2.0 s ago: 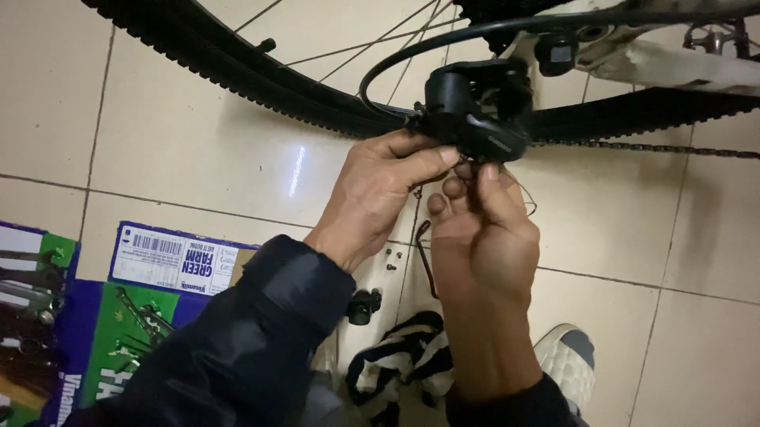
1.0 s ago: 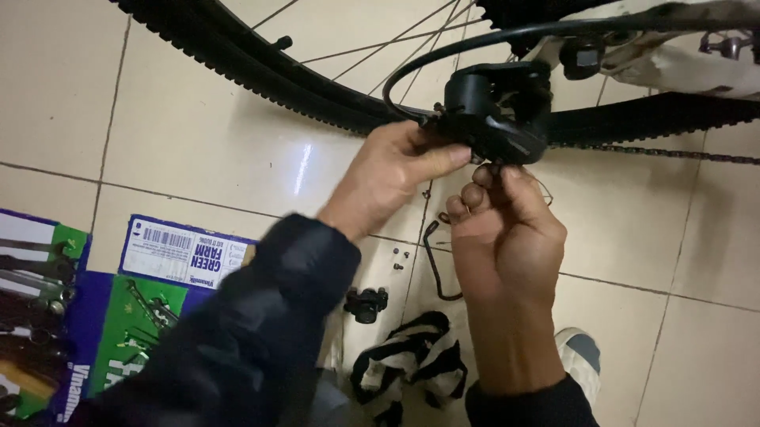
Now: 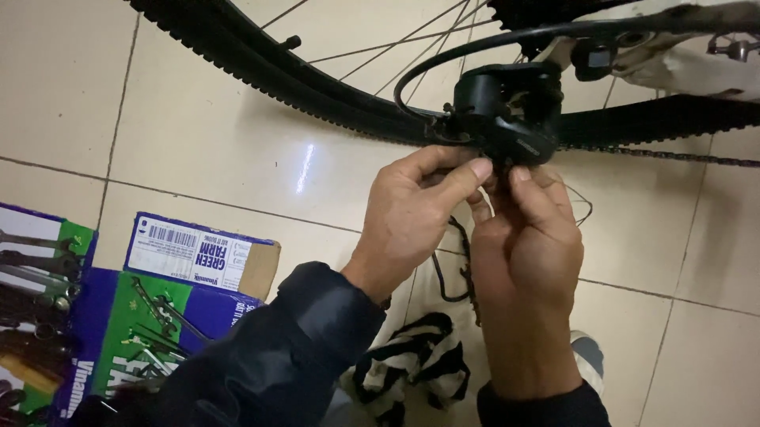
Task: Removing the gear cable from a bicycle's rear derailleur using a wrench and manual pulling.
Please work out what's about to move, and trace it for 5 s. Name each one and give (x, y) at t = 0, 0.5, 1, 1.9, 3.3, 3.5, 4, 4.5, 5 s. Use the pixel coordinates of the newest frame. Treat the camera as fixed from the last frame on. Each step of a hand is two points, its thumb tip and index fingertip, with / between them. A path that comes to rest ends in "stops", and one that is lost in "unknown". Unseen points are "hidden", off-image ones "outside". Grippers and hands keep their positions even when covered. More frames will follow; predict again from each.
right hand: (516, 175)/(516, 155) (494, 186)/(500, 174) (516, 176)/(512, 165) (517, 176)/(517, 170) (515, 179)/(527, 176) (516, 179)/(526, 171) (516, 179)/(530, 179) (515, 177)/(534, 189) (515, 178)/(535, 188)

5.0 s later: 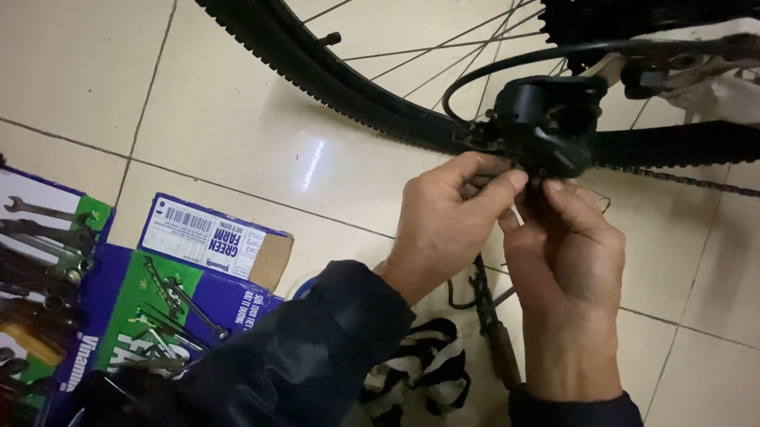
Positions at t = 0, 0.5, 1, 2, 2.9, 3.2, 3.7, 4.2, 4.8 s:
thin steel gear cable: (517, 215) (523, 213) (520, 212) (522, 211) (528, 210) (531, 208) (615, 205) (620, 210) (619, 210)
left hand: (519, 177)/(520, 178) (519, 174)/(523, 184) (516, 170)/(526, 176) (525, 176)/(526, 173) (519, 175)/(521, 165) (521, 176)/(526, 170) (521, 175)/(521, 160) (521, 174)/(516, 167) (520, 174)/(523, 168)
right hand: (545, 191)/(565, 202) (547, 186)/(560, 203) (545, 187)/(554, 201) (548, 187)/(552, 188) (549, 188)/(545, 171) (550, 190)/(546, 174) (550, 191)/(549, 173) (550, 190)/(554, 194) (552, 195)/(556, 196)

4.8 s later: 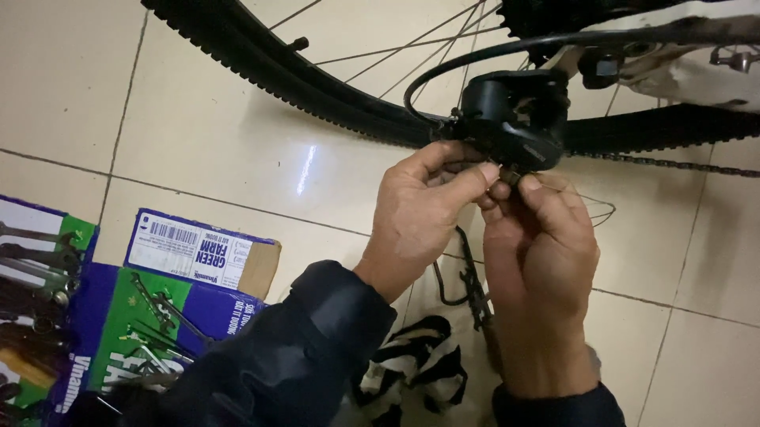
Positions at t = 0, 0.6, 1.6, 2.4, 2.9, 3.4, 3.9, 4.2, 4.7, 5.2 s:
thin steel gear cable: (591, 199) (582, 198) (516, 185) stops
left hand: (492, 168)/(495, 161) (493, 168)/(490, 156) (493, 166)/(503, 162) (484, 169)/(496, 158) (487, 165)/(495, 173) (488, 166)/(496, 169) (488, 163)/(496, 163) (480, 165)/(495, 178) (481, 166)/(495, 176) (484, 167)/(501, 187)
right hand: (526, 187)/(530, 188) (524, 186)/(530, 190) (522, 187)/(532, 178) (523, 185)/(531, 168) (525, 185)/(536, 180) (526, 186)/(534, 176) (525, 186)/(540, 178) (529, 185)/(546, 178) (530, 187)/(545, 175) (531, 186)/(543, 183)

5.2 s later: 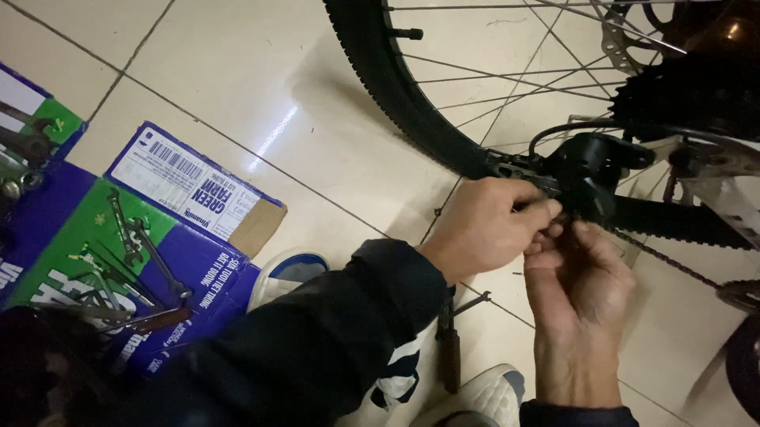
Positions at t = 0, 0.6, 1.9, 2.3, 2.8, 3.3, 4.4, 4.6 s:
thin steel gear cable: (568, 225) (567, 224) (569, 225) (567, 225) (570, 228) (573, 240) (579, 233) (591, 227)
left hand: (556, 206)/(559, 226) (552, 205)/(540, 210) (555, 204)/(554, 212) (553, 205)/(545, 220) (556, 206)/(555, 197) (557, 207)/(550, 198) (569, 211)/(556, 190) (568, 210)/(555, 189)
right hand: (573, 232)/(586, 233) (571, 230)/(584, 221) (576, 233)/(588, 232) (573, 232)/(591, 232) (571, 232)/(587, 235) (574, 233)/(581, 226) (594, 232)/(590, 228) (609, 237)/(609, 235)

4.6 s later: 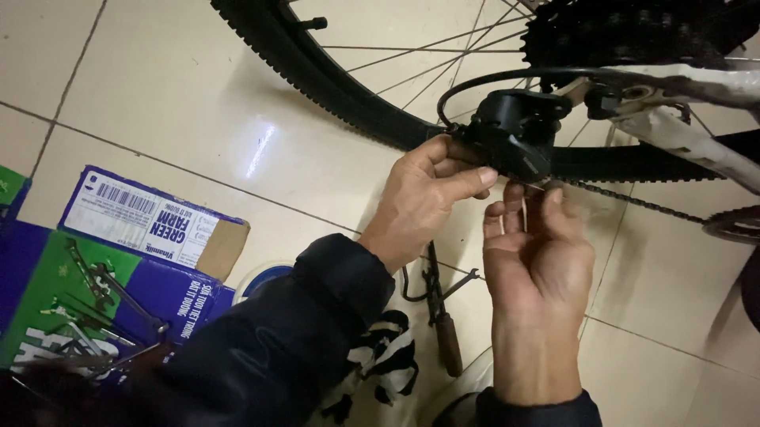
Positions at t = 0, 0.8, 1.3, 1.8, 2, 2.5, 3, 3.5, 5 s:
thin steel gear cable: (537, 186) (559, 194) (531, 197) stops
left hand: (499, 174)/(487, 155) (494, 174)/(489, 159) (490, 174)/(485, 164) (490, 174)/(493, 179) (490, 177)/(486, 175) (488, 174)/(484, 194) (489, 175)/(476, 183) (486, 175)/(476, 196) (444, 271)/(432, 284)
right hand: (555, 194)/(556, 192) (581, 190)/(586, 197) (560, 177)/(580, 175) (556, 177)/(580, 187) (556, 176)/(578, 178) (559, 175)/(577, 187) (558, 173)/(578, 184) (559, 173)/(574, 186) (563, 172)/(576, 168)

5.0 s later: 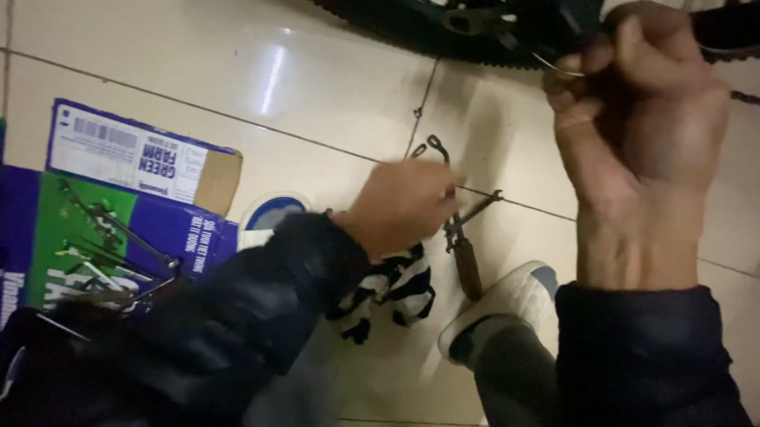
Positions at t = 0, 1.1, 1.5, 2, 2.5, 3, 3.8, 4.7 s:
dark open-end wrench: (451, 228) (440, 227) (438, 240) (426, 232) (434, 214) (451, 175) (509, 109) (533, 79)
black wire derailleur guard: (430, 166) (443, 179) (427, 165) stops
left hand: (455, 192)/(442, 208) (426, 241)/(438, 223) (420, 240)/(431, 236) (412, 262)/(412, 240) (420, 257)/(423, 220) (449, 196)/(457, 142) (508, 105)/(536, 95) (524, 52)/(531, 50)
right hand: (615, 34)/(638, 19) (615, 30)/(623, 32) (617, 29)/(622, 13) (611, 33)/(624, 37) (609, 32)/(629, 38) (610, 34)/(633, 39) (615, 35)/(630, 31) (615, 34)/(618, 25)

